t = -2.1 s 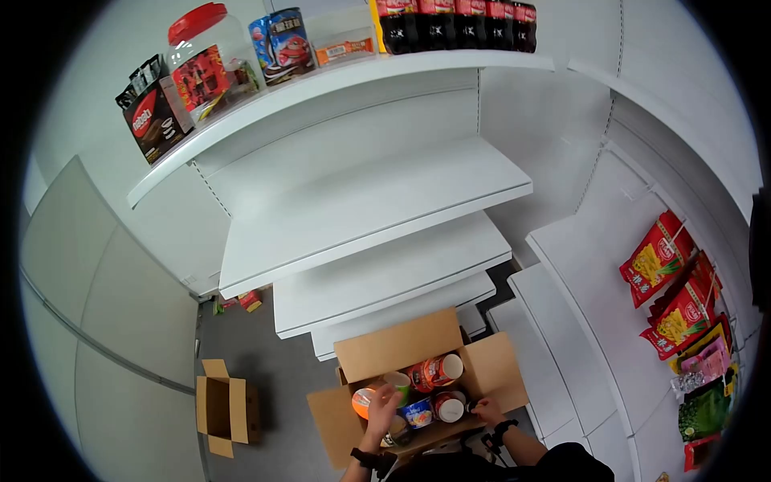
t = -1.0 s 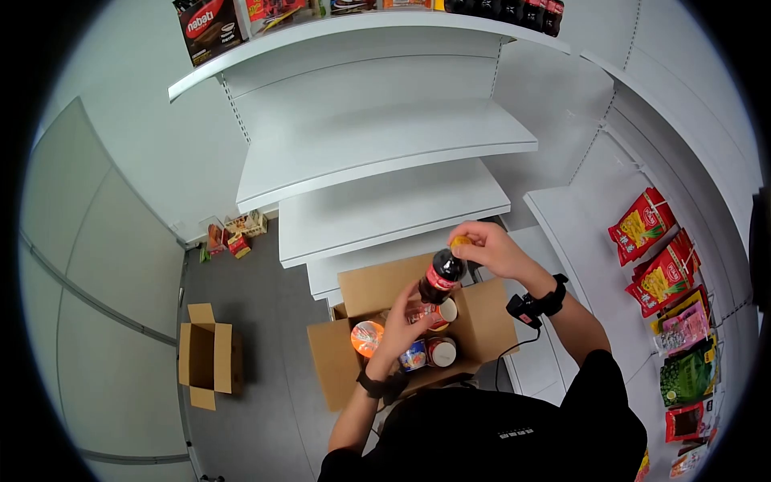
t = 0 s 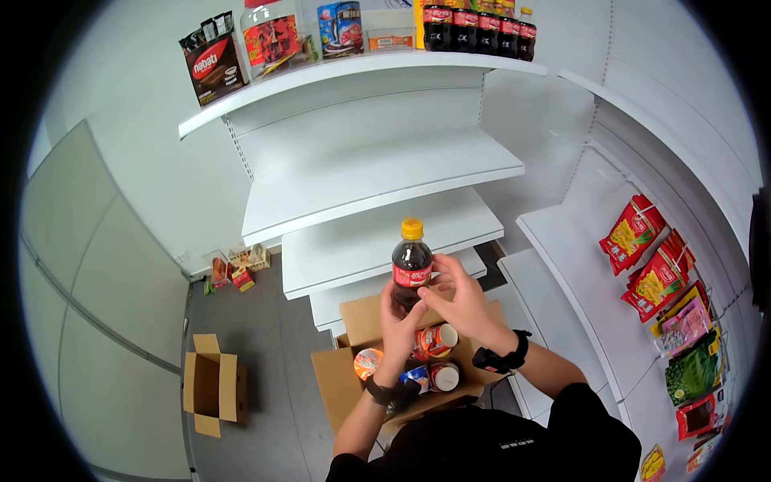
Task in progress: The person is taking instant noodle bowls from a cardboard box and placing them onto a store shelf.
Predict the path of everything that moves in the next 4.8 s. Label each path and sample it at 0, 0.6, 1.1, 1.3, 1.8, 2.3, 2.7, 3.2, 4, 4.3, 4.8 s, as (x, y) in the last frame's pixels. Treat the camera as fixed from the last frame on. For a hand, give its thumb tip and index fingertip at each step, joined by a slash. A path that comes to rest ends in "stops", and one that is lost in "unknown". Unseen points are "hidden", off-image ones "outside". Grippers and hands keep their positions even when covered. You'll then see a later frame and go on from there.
cola bottle with yellow cap: (411, 265) (425, 264) (434, 191) (441, 78) (418, 15) (405, 20) stops
left hand: (425, 301)/(403, 275) (436, 298)/(406, 270) (419, 306)/(393, 275) (403, 311)/(378, 284) (375, 320)/(351, 300) (351, 334)/(331, 319) (361, 333)/(344, 318) (360, 337)/(344, 324) (368, 345)/(354, 332) (362, 353)/(349, 342) (360, 367)/(351, 361)
right hand: (424, 293)/(433, 258) (422, 286)/(441, 251) (435, 215)/(448, 177) (441, 97)/(457, 66) (409, 14)/(440, 7) (394, 20)/(424, 14) (393, 30)/(423, 22) (399, 32)/(420, 34) (431, 31)/(444, 43) (464, 84)/(469, 104) (486, 211)/(483, 222)

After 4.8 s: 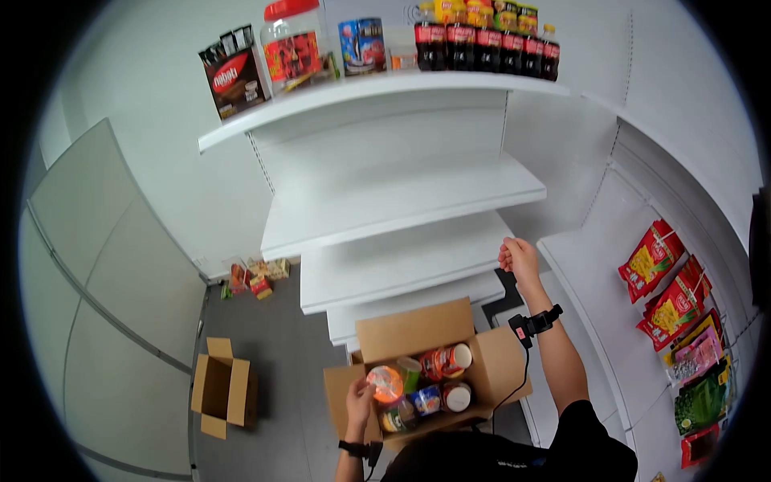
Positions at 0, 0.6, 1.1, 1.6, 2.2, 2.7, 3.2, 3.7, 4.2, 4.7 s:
orange instant noodle bowl: (384, 384) (384, 384) (384, 384) (384, 374) (398, 360) (445, 332) (461, 341) (472, 326) (504, 319) (584, 243)
left hand: (373, 386)/(364, 379) (385, 400)/(377, 397) (380, 390)/(384, 392) (381, 390)/(384, 392) (384, 373)/(386, 376) (412, 341)/(414, 345) (419, 328)/(423, 334) (455, 346)/(444, 312) (478, 336)/(472, 301) (476, 309)/(472, 286)
right hand: (506, 239)/(503, 250) (488, 355)/(485, 358) (510, 367)/(506, 370) (518, 366)/(514, 369) (495, 364)/(492, 366) (459, 359)/(469, 321) (465, 369)/(474, 317) (485, 334)/(488, 316) (513, 323)/(515, 307) (596, 248)/(604, 228)

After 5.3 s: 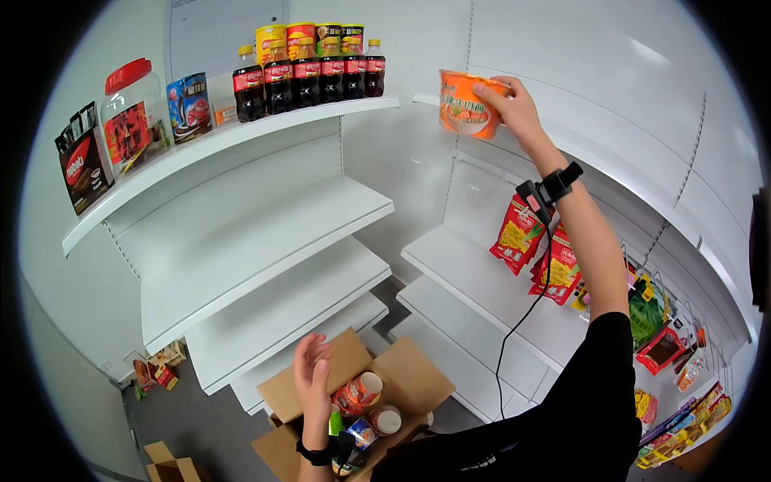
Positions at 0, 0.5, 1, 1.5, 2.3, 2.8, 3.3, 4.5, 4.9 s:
orange instant noodle bowl: (471, 105) (484, 87) (477, 82) (475, 85) (454, 81) (446, 81) stops
left hand: (323, 358)/(313, 335) (332, 346)/(319, 326) (332, 333)/(319, 317) (328, 326)/(316, 313) unknown
right hand: (477, 87)/(492, 85) (483, 71)/(500, 71) (473, 67)/(493, 66) (472, 73)/(497, 70) (461, 67)/(468, 67) (452, 68)/(459, 65) (454, 70)/(465, 65) (454, 233)/(448, 229) (449, 321)/(442, 323)

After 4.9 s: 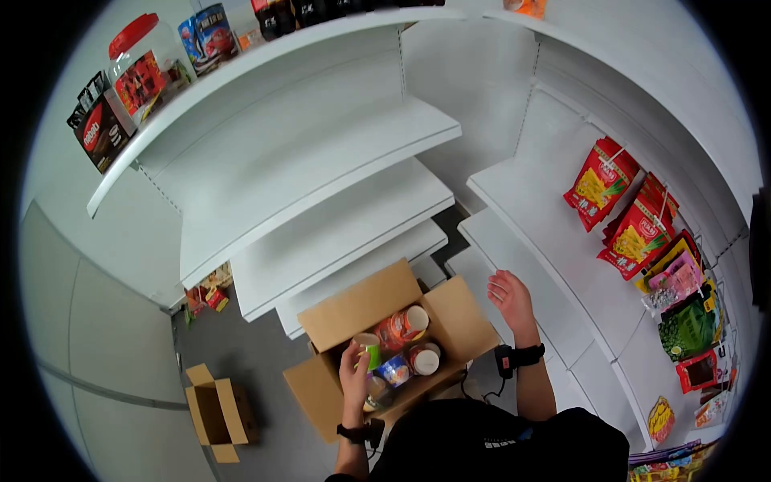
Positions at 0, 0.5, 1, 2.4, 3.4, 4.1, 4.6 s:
dark green instant noodle bowl: (377, 393) (377, 393) (377, 393) (368, 391) (374, 336) (387, 342) (375, 313)
left hand: (366, 355)/(359, 345) (367, 376)/(366, 375) (367, 402)/(364, 408) (373, 393)/(366, 396) (365, 348)/(370, 356) (363, 348)/(363, 358) (373, 338)/(359, 324)
right hand: (508, 273)/(499, 274) (489, 325)/(484, 330) (472, 341)/(467, 345) (476, 329)/(474, 336) (452, 320)/(449, 324) (408, 313)/(400, 319) (399, 308)/(396, 303)

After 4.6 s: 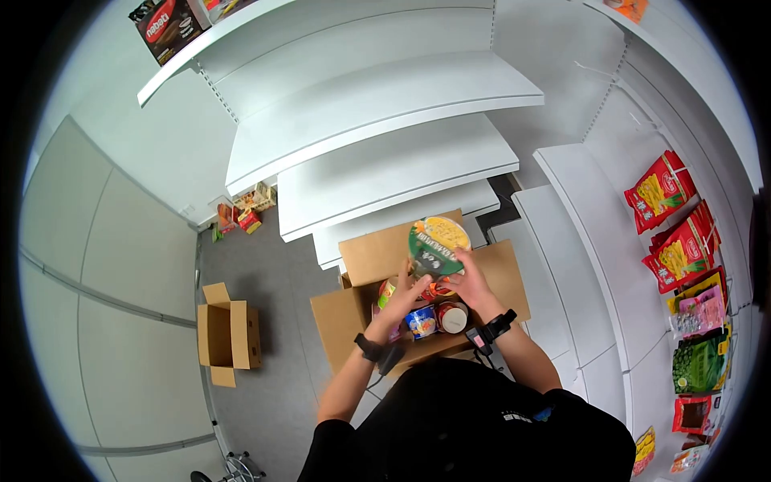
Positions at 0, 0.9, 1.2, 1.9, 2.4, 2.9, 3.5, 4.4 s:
dark green instant noodle bowl: (437, 249) (440, 289) (441, 293) (523, 190) (635, 92) (677, 33) hidden (670, 33)
left hand: (426, 276)/(411, 260) (413, 262)/(430, 267) (415, 262)/(432, 272) (398, 253)/(408, 254) (411, 254)/(413, 253) (400, 252)/(399, 252) (397, 236)/(397, 238) (423, 219)/(422, 218)
right hand: (459, 251)/(453, 247) (471, 263)/(464, 267) (470, 277)/(477, 285) (568, 185)/(570, 198) (681, 97)/(685, 112) unknown

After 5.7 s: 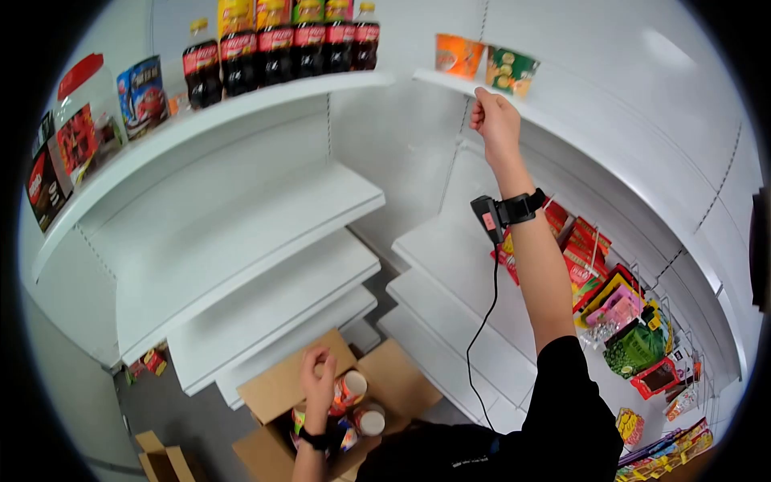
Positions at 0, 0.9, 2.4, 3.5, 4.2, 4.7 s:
left hand: (331, 357)/(328, 351) (378, 394)/(386, 387) (248, 348)/(254, 346) (266, 358)/(271, 363) (311, 439)/(301, 439) (311, 423)/(303, 411)
right hand: (478, 91)/(479, 107) (365, 306)/(367, 319) (307, 430)/(299, 426) (325, 410)/(319, 411) (379, 387)/(375, 396) (409, 382)/(405, 390)

